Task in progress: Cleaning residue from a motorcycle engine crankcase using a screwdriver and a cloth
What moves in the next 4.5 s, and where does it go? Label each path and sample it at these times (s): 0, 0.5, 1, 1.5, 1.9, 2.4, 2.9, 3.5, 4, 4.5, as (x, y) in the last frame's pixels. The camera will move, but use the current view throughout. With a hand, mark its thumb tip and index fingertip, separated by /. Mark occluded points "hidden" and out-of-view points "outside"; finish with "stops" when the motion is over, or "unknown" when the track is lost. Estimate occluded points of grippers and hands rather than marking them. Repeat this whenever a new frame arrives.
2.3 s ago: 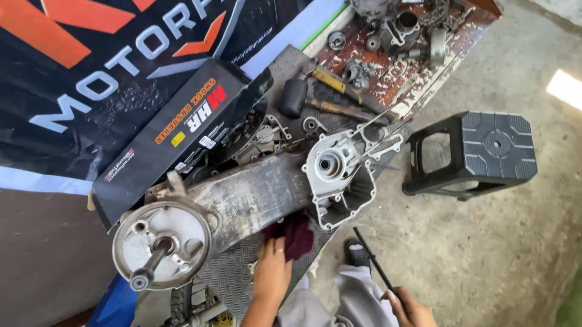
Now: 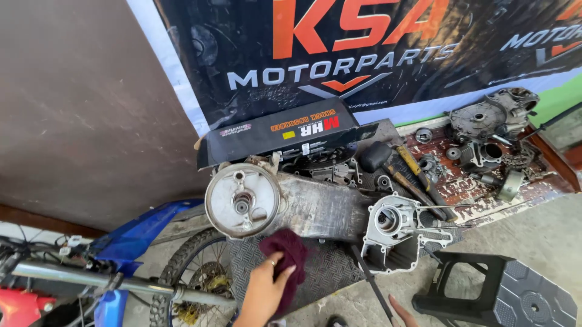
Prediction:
maroon cloth: (286, 254) (293, 248) (286, 243) (291, 240) (293, 242) (292, 240) (285, 247) (276, 242) (342, 247) (338, 274)
long black screwdriver: (373, 283) (353, 260) (346, 252) (347, 248) (348, 251) (349, 244) (345, 284) (335, 280) (325, 275) (325, 275)
left hand: (291, 270)/(282, 256) (296, 274)/(294, 250) (303, 273)/(305, 249) (305, 271)/(310, 250) (307, 273)/(313, 257) (314, 273)/(320, 259) (292, 278)/(297, 247) (290, 269)/(261, 249) (291, 252)/(272, 231) (320, 265)/(323, 246)
right hand: (390, 319)/(389, 298) (361, 296)/(358, 277) (351, 295)/(348, 271) (355, 290)/(352, 266) (355, 292)/(352, 270) (357, 281)/(354, 259) (356, 311)/(361, 285) (322, 267)/(325, 236) (386, 257)/(394, 233) (359, 297)/(359, 258)

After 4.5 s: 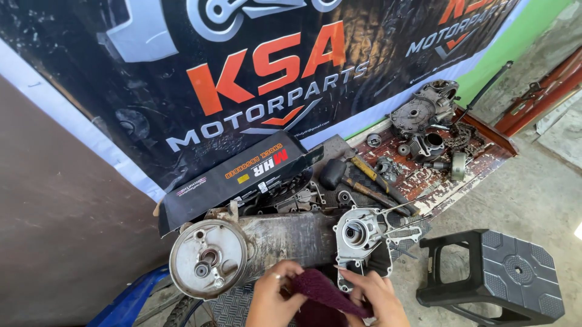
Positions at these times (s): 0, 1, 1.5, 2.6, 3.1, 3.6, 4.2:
maroon cloth: (323, 298) (303, 262) (296, 249) (317, 226) (315, 227) (315, 229) (313, 233)
right hand: (349, 316)/(339, 277) (309, 326)/(306, 316) (331, 305)/(326, 286) (350, 188)/(350, 182) stops

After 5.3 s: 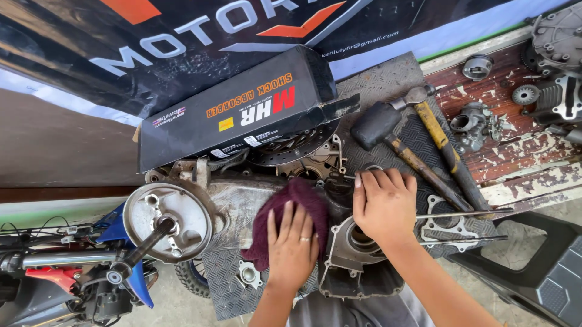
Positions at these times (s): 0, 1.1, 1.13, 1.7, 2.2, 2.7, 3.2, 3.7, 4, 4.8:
maroon cloth: (289, 218) (300, 213) (299, 211) (264, 230) (275, 223) (255, 215) (254, 214) (254, 214) (258, 212) (257, 300)
left hand: (315, 234)/(307, 213) (321, 226)/(320, 202) (322, 219)/(319, 195) (293, 245)/(272, 225) (305, 219)/(298, 196) (284, 210)/(280, 183) (277, 220)/(268, 190) (279, 198)/(271, 178) (280, 227)/(269, 198) (303, 272)/(292, 227)
right hand: (361, 180)/(362, 174) (366, 178)/(368, 175) (365, 178)/(367, 176) (361, 188)/(358, 180) (360, 189)/(357, 179) (358, 190)/(358, 181) (355, 192)/(355, 181) (358, 187)/(356, 179) (359, 186)/(358, 180) (364, 179)/(363, 175)

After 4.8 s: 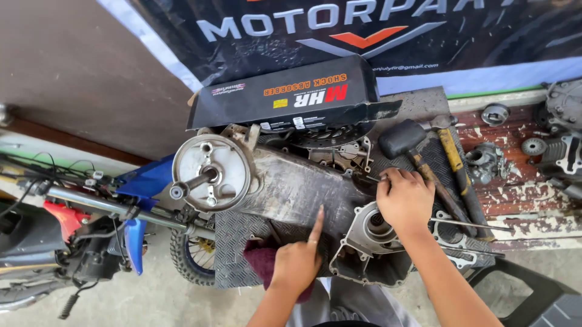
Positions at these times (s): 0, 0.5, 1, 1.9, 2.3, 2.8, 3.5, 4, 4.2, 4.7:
maroon cloth: (268, 263) (268, 267) (265, 268) (266, 267) (233, 280) (232, 256) (243, 252) stops
long black screwdriver: (275, 233) (275, 233) (275, 233) (275, 233) (275, 233) (275, 242) (272, 249) (298, 274) (290, 282) (275, 282)
left hand: (313, 252)/(314, 208) (309, 250)/(329, 215) (308, 254)/(325, 218) (290, 245)/(285, 227) (209, 271)/(209, 268) (231, 262)/(231, 241) (247, 275)/(255, 247) (250, 272)/(257, 244) stops
right hand: (388, 180)/(387, 178) (386, 178)/(385, 176) (386, 177)/(383, 175) (386, 174)/(384, 171) (367, 258)/(367, 242) (298, 263)/(297, 245) (294, 282)/(298, 265) (321, 302)/(306, 310) (308, 310)/(301, 305) outside/(346, 301)

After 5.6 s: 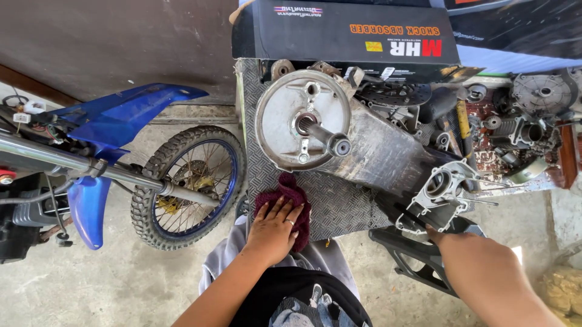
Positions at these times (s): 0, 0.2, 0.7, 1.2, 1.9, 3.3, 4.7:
long black screwdriver: (415, 218) (413, 215) (419, 224) (423, 232) hidden (415, 240) (406, 229)
left hand: (296, 232)/(299, 203) (295, 232)/(298, 204) (295, 231)/(298, 204) (294, 231)/(297, 203) (295, 231)/(298, 203) (366, 237)/(357, 224) (389, 234)/(392, 247)
right hand: (460, 256)/(430, 227) (465, 252)/(439, 232) (488, 263)/(479, 264) (469, 273)/(454, 253) (493, 279)/(452, 227) (389, 293)/(396, 283) (330, 268)/(334, 263)

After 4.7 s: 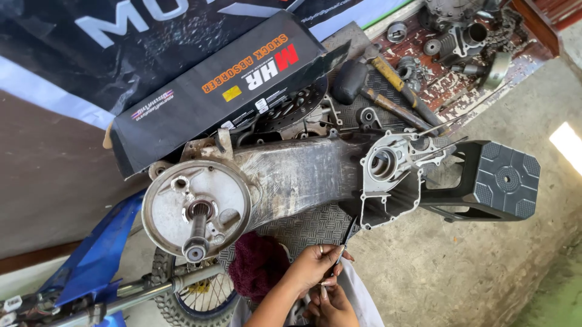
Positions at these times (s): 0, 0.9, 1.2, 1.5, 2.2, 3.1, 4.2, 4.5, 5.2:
long black screwdriver: (344, 245) (340, 239) (339, 234) (338, 235) (341, 234) (341, 247) (341, 245) (341, 245) (343, 233)
left hand: (341, 250)/(349, 261) (337, 239)/(346, 251) (335, 235)/(344, 247) (334, 235)/(342, 247) (337, 231)/(347, 244) (338, 252)/(349, 263) (338, 249)/(349, 259) (338, 247)/(348, 257) (338, 238)/(347, 249)
right hand: (322, 292)/(325, 284) (322, 285)/(327, 277) (320, 282)/(325, 271) (322, 283)/(325, 271) (323, 283)/(330, 268) (321, 296)/(325, 287) (319, 296)/(325, 283) (318, 294)/(324, 283) (319, 290)/(324, 276)

